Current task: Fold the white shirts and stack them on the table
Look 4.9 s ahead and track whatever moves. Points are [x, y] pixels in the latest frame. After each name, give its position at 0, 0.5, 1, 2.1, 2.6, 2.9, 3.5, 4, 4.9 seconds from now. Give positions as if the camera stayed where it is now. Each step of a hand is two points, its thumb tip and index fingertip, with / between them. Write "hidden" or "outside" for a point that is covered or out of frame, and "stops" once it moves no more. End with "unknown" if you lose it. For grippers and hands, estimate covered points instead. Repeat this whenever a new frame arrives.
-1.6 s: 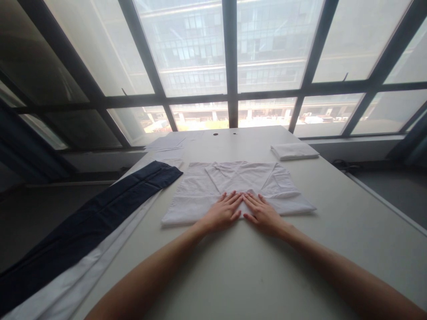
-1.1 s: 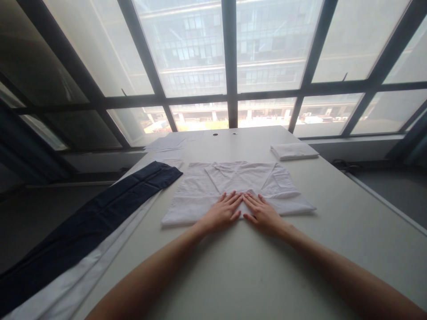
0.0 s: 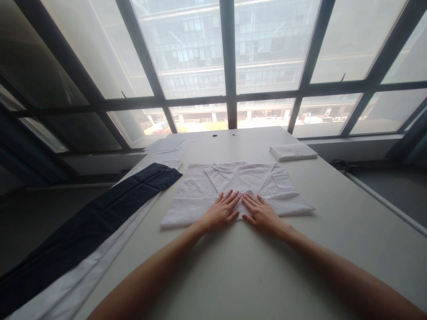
white shirt: [237, 192] [237, 192] [237, 192] [237, 192] [237, 194] [237, 200] [238, 202] [236, 202] [240, 205]
left hand: [239, 214]/[242, 196] [209, 211]/[212, 199] [185, 204]/[183, 194] [227, 234]/[233, 212] [221, 221]/[225, 208] [225, 231]/[228, 218] [225, 232]/[228, 209] [199, 187]/[198, 173] [192, 168]/[193, 167]
right hand: [242, 216]/[240, 198] [242, 216]/[240, 199] [242, 216]/[240, 199] [241, 218]/[235, 208] [245, 211]/[244, 212] [245, 213]/[252, 220] [243, 219]/[240, 203] [266, 177]/[262, 170] [270, 167]/[267, 167]

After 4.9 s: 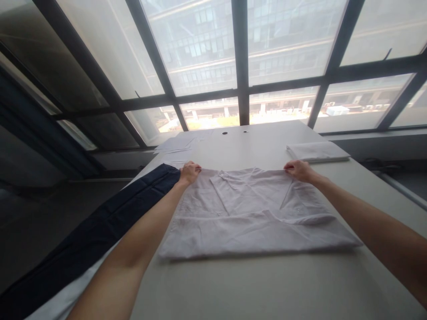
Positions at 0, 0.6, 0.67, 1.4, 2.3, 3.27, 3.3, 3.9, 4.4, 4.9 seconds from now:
white shirt: [251, 212] [251, 217] [251, 218] [251, 220] [251, 217] [248, 218] [247, 217] [242, 215] [244, 217] [239, 217]
left hand: [200, 170]/[201, 169] [186, 188]/[189, 188] [186, 194]/[189, 193] [192, 200]/[199, 199] [224, 195]/[225, 183] [257, 194]/[256, 183] [258, 195]/[256, 184] [258, 197]/[257, 185] [260, 195]/[261, 188] [273, 211]/[275, 196]
right hand: [287, 170]/[284, 170] [299, 180]/[296, 182] [300, 183]/[297, 185] [306, 192]/[303, 195] [254, 189]/[254, 180] [260, 179]/[256, 174] [262, 177]/[258, 173] [297, 180]/[299, 173] [328, 171]/[315, 167] [339, 173]/[324, 167]

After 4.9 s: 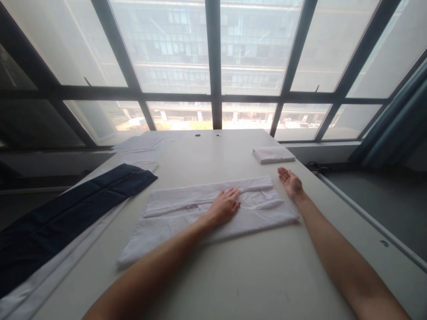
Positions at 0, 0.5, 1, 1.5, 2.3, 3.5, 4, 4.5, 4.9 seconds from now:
right hand: [288, 170]/[279, 167] [285, 170]/[281, 170] [290, 171]/[285, 171] [261, 172]/[258, 169] [277, 178]/[273, 177] [265, 176]/[261, 169] [255, 184]/[253, 179] [278, 184]/[281, 188] [271, 190]/[277, 192]

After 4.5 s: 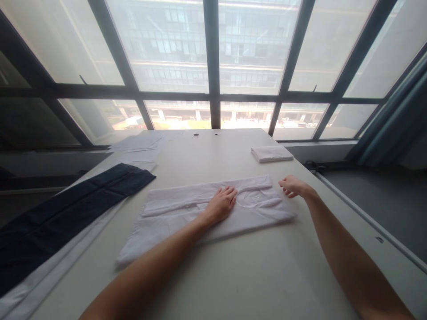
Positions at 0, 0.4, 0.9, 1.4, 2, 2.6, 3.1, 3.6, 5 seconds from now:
white shirt: [209, 213] [209, 214] [209, 213] [210, 212] [207, 212] [196, 215] [191, 217] stops
right hand: [276, 183]/[279, 186] [268, 188]/[275, 191] [273, 190]/[275, 189] [269, 182]/[270, 182] [254, 181]/[254, 181] [230, 196]/[230, 197] [247, 228]/[234, 212] [236, 233]/[228, 213] [243, 204]/[243, 192]

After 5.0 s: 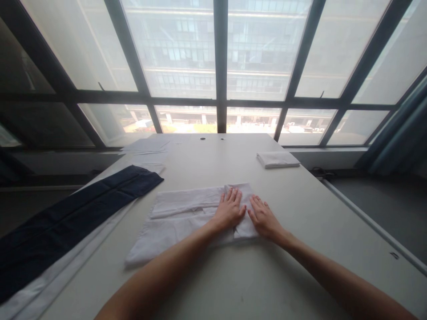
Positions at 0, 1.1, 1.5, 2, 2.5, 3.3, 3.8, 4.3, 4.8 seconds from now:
left hand: [245, 206]/[241, 192] [232, 195]/[231, 186] [232, 194]/[231, 185] unknown
right hand: [248, 209]/[248, 197] [229, 220]/[234, 200] [227, 223]/[225, 208] [253, 191]/[249, 182] [243, 190]/[245, 183] [233, 197]/[232, 189] [233, 198]/[232, 189] [231, 200]/[231, 189] [251, 183]/[248, 173]

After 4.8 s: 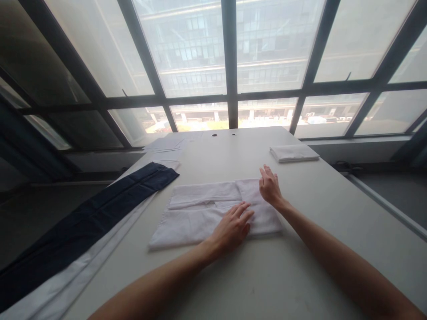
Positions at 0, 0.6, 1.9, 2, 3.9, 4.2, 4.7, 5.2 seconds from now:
white shirt: [216, 211] [216, 211] [217, 211] [217, 211] [218, 212] [217, 210] [222, 209] [236, 210]
left hand: [248, 224]/[254, 216] [245, 225]/[254, 209] [234, 204]/[229, 191] [230, 201]/[224, 190] unknown
right hand: [263, 177]/[261, 168] [253, 183]/[251, 174] [242, 194]/[240, 185] stops

